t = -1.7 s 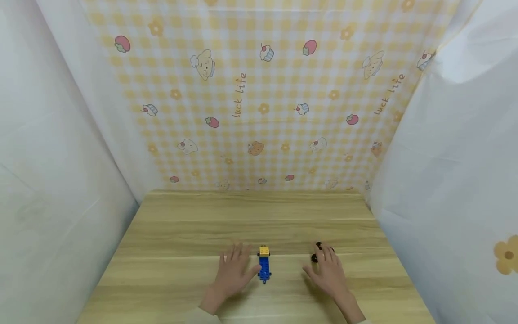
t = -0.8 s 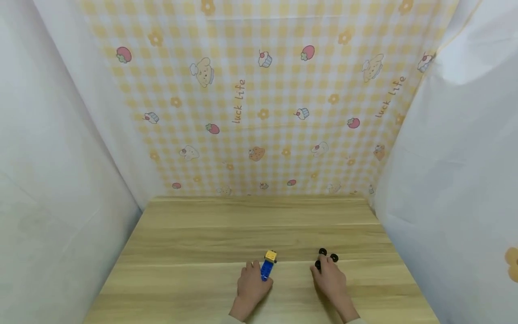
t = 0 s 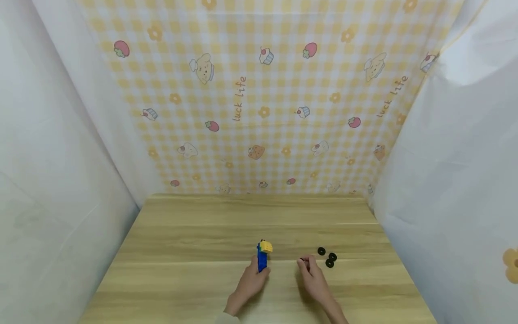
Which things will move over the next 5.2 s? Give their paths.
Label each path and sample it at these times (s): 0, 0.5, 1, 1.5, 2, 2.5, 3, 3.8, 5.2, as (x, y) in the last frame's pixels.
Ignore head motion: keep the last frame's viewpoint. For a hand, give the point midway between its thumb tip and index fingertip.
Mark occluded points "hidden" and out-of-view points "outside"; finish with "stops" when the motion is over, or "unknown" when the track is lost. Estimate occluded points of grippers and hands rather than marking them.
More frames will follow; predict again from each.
blue and yellow toy brick truck: (263, 257) (266, 251) (270, 250) (269, 248) (271, 249) (272, 251) (271, 249) (271, 243) (276, 250)
small black toy wheel: (304, 261) (295, 257) (285, 258) (280, 260) (281, 261) (281, 264) (281, 261) (280, 253) (281, 264)
left hand: (263, 267) (266, 257) (271, 255) (271, 255) (272, 257) (273, 259) (271, 255) (271, 249) (275, 260)
right hand: (297, 262) (289, 260) (283, 258) (279, 261) (279, 263) (279, 265) (276, 263) (275, 257) (277, 266)

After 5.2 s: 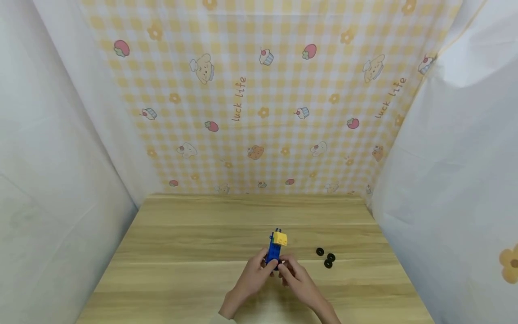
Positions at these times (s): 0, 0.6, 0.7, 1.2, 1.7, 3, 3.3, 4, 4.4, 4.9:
blue and yellow toy brick truck: (275, 249) (276, 250) (277, 251) (273, 250) (270, 258) (272, 263) stops
small black toy wheel: (280, 264) (278, 267) (278, 267) (273, 266) (277, 270) (279, 276) (277, 280) (280, 281) (277, 279) (275, 280)
small black toy wheel: (328, 264) (328, 264) (328, 264) (329, 264) (331, 264) (311, 250) (298, 248) (286, 248) (282, 249) (279, 251)
left hand: (274, 260) (275, 260) (275, 261) (270, 255) (269, 257) (269, 256) (270, 253) (265, 247) stops
right hand: (276, 265) (280, 261) (281, 260) (320, 257) (326, 260) (304, 253) (289, 252) (283, 248) (280, 249) (277, 252)

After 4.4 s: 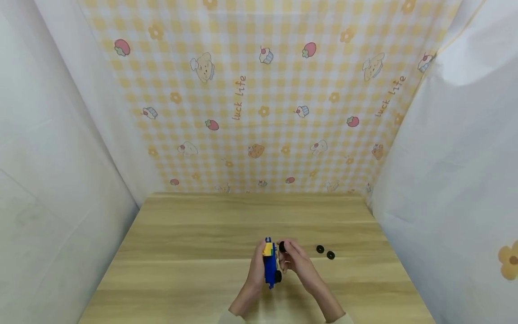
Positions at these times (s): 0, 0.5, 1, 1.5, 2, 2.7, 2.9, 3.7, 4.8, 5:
small black toy wheel: (278, 276) (276, 277) (275, 278) (275, 277) (274, 277) (272, 280) (272, 282) (268, 281) (274, 283) (272, 283)
small black toy wheel: (282, 247) (279, 248) (278, 249) (277, 249) (277, 249) (277, 255) (276, 253) (272, 251) (276, 256) (274, 257)
left hand: (266, 246) (265, 245) (265, 247) (264, 247) (264, 247) (271, 252) (274, 257) (269, 257) (275, 253) (274, 254)
right hand: (280, 247) (277, 250) (278, 251) (277, 250) (274, 252) (277, 256) (276, 257) (271, 262) (273, 252) (273, 251)

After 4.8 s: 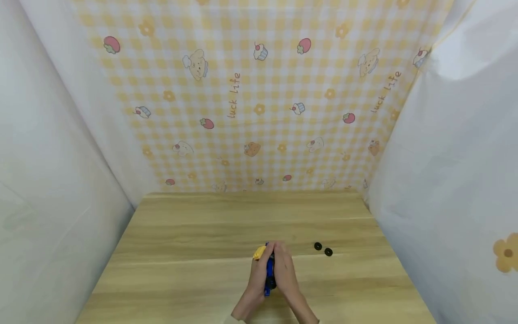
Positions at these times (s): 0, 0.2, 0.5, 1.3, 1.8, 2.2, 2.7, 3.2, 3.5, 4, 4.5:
blue and yellow toy brick truck: (270, 267) (268, 268) (268, 269) (266, 268) (263, 263) (264, 261) (270, 254) (271, 262) (272, 274) (277, 279) (269, 277)
small black toy wheel: (271, 283) (269, 282) (270, 284) (270, 282) (270, 276) (274, 267) hidden hidden hidden hidden hidden
small black toy wheel: (273, 255) (271, 256) (271, 259) (269, 255) (265, 249) (264, 247) (268, 242) hidden hidden hidden hidden
left hand: (272, 252) (271, 253) (271, 254) (267, 255) (261, 252) (261, 249) (263, 251) (256, 245) (274, 263) (284, 277) (269, 260)
right hand: (270, 251) (270, 250) (271, 252) (270, 255) (268, 270) (265, 275) (272, 262) (275, 265) (274, 275) (279, 273) (283, 262)

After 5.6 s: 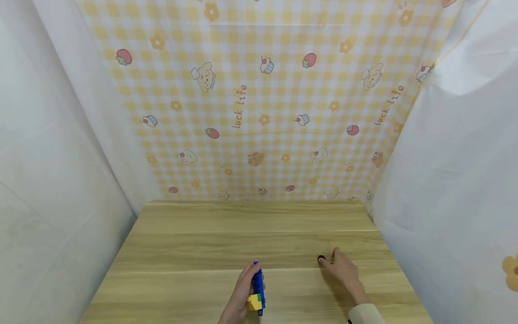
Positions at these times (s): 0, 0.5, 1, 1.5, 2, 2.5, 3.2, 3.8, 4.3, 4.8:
blue and yellow toy brick truck: (258, 288) (254, 289) (259, 287) (273, 283) (280, 278) (281, 266) (282, 265) (279, 270) (275, 273) (275, 277)
small black toy wheel: hidden (330, 266) (322, 249) (303, 251) (295, 248) (292, 248) (287, 247) (284, 250) hidden hidden
left hand: (255, 271) (249, 298) (253, 266) (270, 263) (276, 257) (276, 245) (277, 244) (274, 249) (278, 256) (278, 259)
right hand: (324, 262) (326, 268) (314, 253) (301, 253) (293, 251) unknown

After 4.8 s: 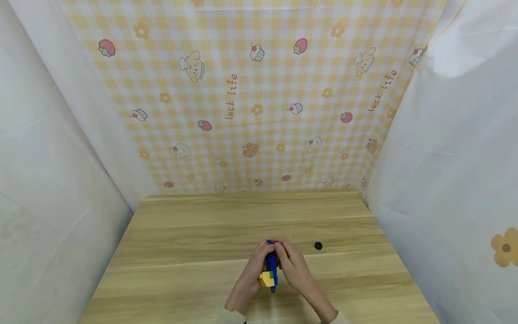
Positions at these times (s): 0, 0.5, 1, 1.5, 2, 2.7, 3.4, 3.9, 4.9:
left hand: (274, 249) (274, 251) (276, 255) (277, 258) (278, 258) (279, 258) (279, 258) (279, 256) (278, 266)
right hand: (271, 247) (278, 253) (276, 255) (278, 257) (279, 259) (280, 259) (280, 260) (280, 255) (310, 243)

